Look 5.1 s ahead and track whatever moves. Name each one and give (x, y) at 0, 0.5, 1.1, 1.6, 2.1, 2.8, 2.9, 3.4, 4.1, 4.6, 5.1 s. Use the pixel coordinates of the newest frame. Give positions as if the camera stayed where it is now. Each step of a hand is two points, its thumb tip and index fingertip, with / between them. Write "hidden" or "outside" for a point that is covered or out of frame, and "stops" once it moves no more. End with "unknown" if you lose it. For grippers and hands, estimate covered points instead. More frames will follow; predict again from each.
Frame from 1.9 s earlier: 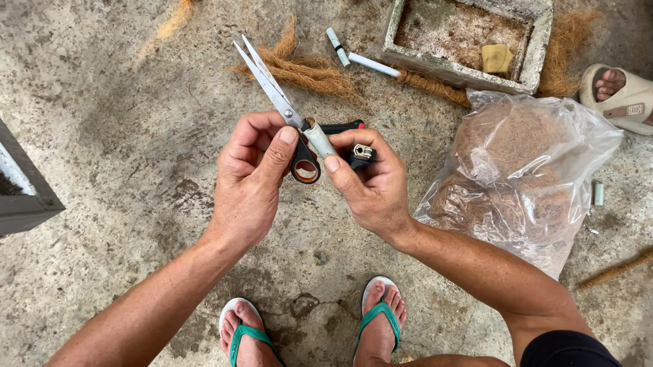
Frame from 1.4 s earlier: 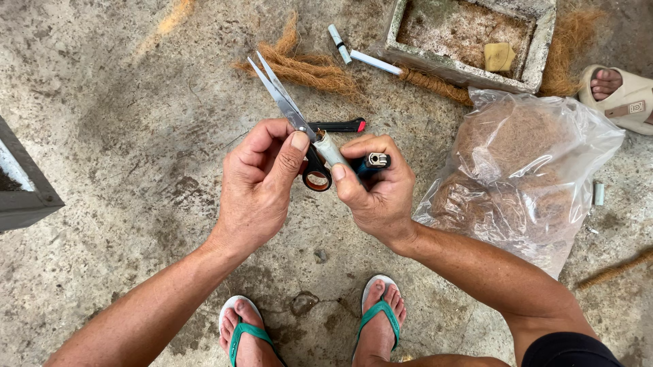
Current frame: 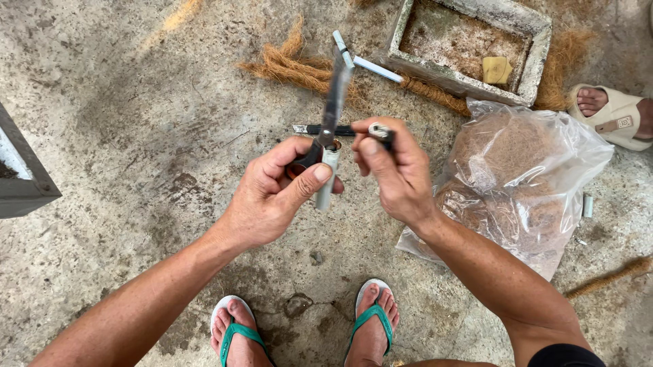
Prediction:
scissors with one black handle and one grey pipe handle: (326, 136) (323, 145) (289, 137) (293, 148) (278, 150) (290, 166) (292, 167) (299, 172) (303, 174) (307, 173) (299, 169)
blue lighter: (382, 136) (381, 159) (351, 138) (364, 156) (385, 184) (378, 213) (378, 213) (393, 211) (388, 217) (386, 224) (417, 193)
black utility knife with yellow slider and red end: (333, 131) (333, 131) (333, 131) (316, 115) (316, 119) (327, 178) (323, 178) (321, 179) (307, 185) (303, 184) (341, 161)
left hand: (324, 172)/(334, 158) (311, 173)/(318, 165) (288, 167)/(288, 161) (287, 173)/(288, 165) (285, 164)/(286, 141) (287, 164)/(288, 143) (287, 165)/(288, 144) (287, 168)/(292, 145) (289, 172)/(294, 149) (287, 170)/(293, 147) (281, 165)/(289, 143)
right hand: (367, 148)/(359, 134) (353, 165)/(355, 148) (342, 143)/(341, 142) (333, 148)/(326, 141) (355, 190)/(345, 149) (348, 213)/(334, 167) (349, 213)/(335, 167) (359, 210)/(343, 171) (359, 216)/(340, 176) (364, 217)/(346, 172) (387, 190)/(382, 151)

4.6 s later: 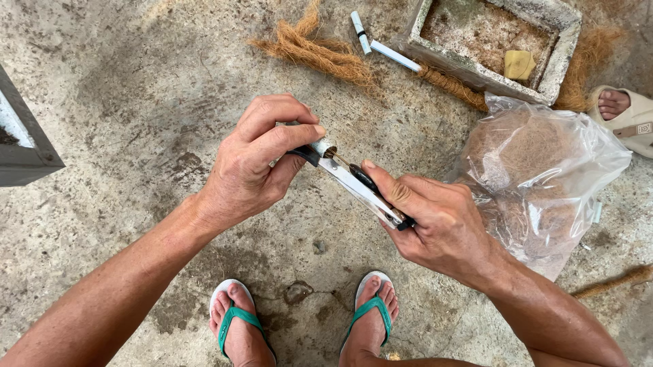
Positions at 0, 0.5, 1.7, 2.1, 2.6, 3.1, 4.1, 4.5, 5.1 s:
scissors with one black handle and one grey pipe handle: (326, 163) (318, 158) (322, 162) (321, 160) (323, 160) (325, 159) (325, 161) (321, 134) (304, 103)
blue lighter: (402, 221) (439, 193) (429, 211) (439, 214) (431, 214) (425, 216) (428, 217) (434, 202) (367, 187)
black utility knife with yellow slider and red end: (366, 180) (398, 158) (370, 170) (375, 170) (371, 170) (369, 168) (370, 169) (385, 164) (354, 179)
left hand: (305, 158)/(316, 135) (298, 153)/(311, 130) (301, 157)/(312, 137) (300, 154)/(312, 133) (297, 152)/(311, 132) (300, 149)/(311, 131) (298, 151)/(312, 133) (317, 148)/(317, 124) (306, 141)/(308, 131)
right hand: (379, 213)/(366, 165) (406, 187)/(407, 146) (404, 195)/(377, 178) (408, 200)/(389, 178) (404, 200)/(380, 178) (403, 206)/(381, 178) (407, 206)/(382, 177) (389, 189)/(385, 159) (357, 192)/(360, 179)

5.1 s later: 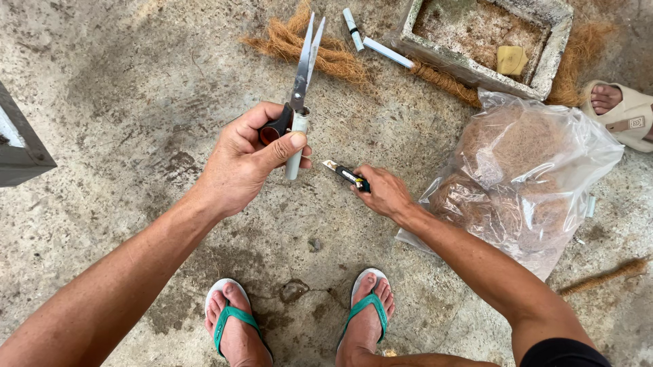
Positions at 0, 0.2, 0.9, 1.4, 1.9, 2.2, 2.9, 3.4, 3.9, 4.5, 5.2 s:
scissors with one black handle and one grey pipe handle: (298, 100) (304, 104) (322, 114) (333, 123) (333, 124) (329, 117) (342, 142) (349, 130) (338, 125) (329, 140) (334, 158)
blue lighter: (362, 185) (367, 178) (357, 157) (360, 156) (363, 157) (361, 157) (366, 164) (363, 163) (363, 165) (362, 169) (362, 177)
left hand: (300, 138)/(301, 128) (304, 143)/(304, 129) (312, 153)/(315, 139) (324, 171)/(320, 145) (323, 171)/(319, 141) (322, 164)/(319, 138) (330, 181)/(327, 154) (323, 154)/(335, 143) (317, 152)/(318, 143) (321, 167)/(325, 159) (324, 196)/(321, 172)
right hand: (352, 189)/(355, 176) (354, 186)/(358, 171) (363, 145)/(341, 153) (372, 138)/(351, 162) (375, 138)/(352, 163) (373, 134)/(351, 163) (377, 152)/(353, 167) (329, 169)/(336, 147) (331, 168)/(335, 152) (339, 176)/(335, 162) (376, 164)/(350, 181)

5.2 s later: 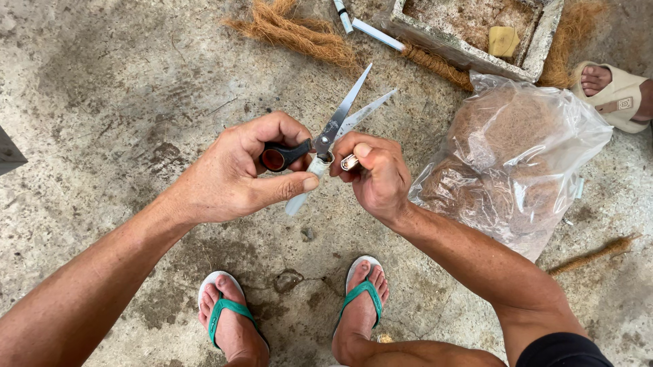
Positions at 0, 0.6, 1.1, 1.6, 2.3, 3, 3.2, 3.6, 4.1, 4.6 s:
right hand: (366, 149)/(339, 167) (356, 150)/(334, 159) (352, 150)/(333, 153) stops

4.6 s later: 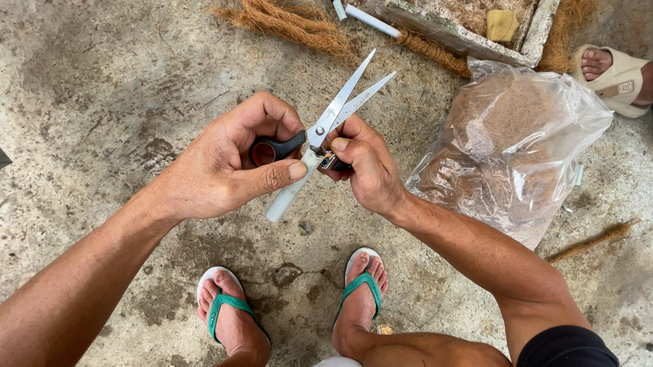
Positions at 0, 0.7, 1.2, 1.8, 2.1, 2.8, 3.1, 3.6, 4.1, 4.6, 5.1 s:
scissors with one black handle and one grey pipe handle: (316, 135) (317, 134) (319, 132) (305, 99) (302, 102) (307, 110) (306, 106) (317, 126) (317, 134) (321, 140) (313, 135)
blue lighter: (335, 162) (338, 162) (343, 156) (346, 162) (351, 163) (362, 169) (360, 166) (411, 161) (381, 173) (382, 170) (372, 166)
left hand: (298, 173)/(299, 140) (299, 172)/(300, 138) (300, 171)/(300, 138) (285, 117)/(299, 108) (285, 113)/(297, 115) (287, 119)/(300, 123) (287, 133)/(295, 124) (309, 171)/(310, 158) (304, 163)/(320, 164) (308, 166)/(312, 187) (305, 163)/(312, 180)
right hand: (342, 142)/(326, 145) (343, 140)/(329, 142) (353, 137)/(332, 141) (307, 183)/(324, 162) (312, 182)/(325, 164) (319, 184)/(332, 164) (320, 185)/(334, 163) (414, 180)/(414, 143) (370, 192)/(382, 164) (369, 185)/(377, 158) (357, 179)/(367, 151)

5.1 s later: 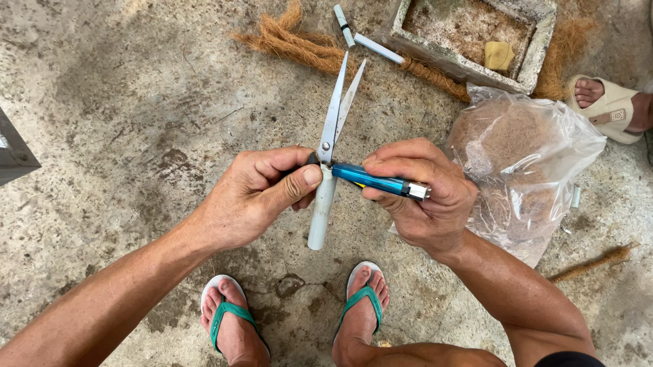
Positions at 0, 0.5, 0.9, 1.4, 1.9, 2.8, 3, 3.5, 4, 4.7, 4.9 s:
scissors with one black handle and one grey pipe handle: (325, 152) (326, 154) (330, 167) (333, 201) (327, 215) (335, 167) (334, 161) (333, 149) (331, 145) (325, 126) (318, 119)
blue lighter: (380, 181) (376, 192) (383, 198) (383, 237) (375, 254) (383, 212) (379, 207) (366, 201) (395, 178) (372, 158) (378, 154)
left hand: (317, 177)/(323, 194) (317, 179)/(329, 191) (320, 188)/(330, 206) (319, 219)/(327, 233) (314, 233)/(318, 245) (323, 203)/(334, 198) (328, 196)/(329, 188) (329, 182)/(324, 179) (327, 171)/(315, 170) (328, 165)/(313, 150) (327, 177)/(309, 163)
right hand: (365, 193)/(375, 167) (358, 204)/(369, 176) (365, 214)/(377, 190) (367, 251)/(377, 229) (363, 267)/(374, 249) (363, 220)/(377, 199) (357, 216)/(370, 195) (347, 208)/(362, 188) (374, 175)/(379, 159) (330, 165)/(337, 142) (335, 158)/(339, 133)

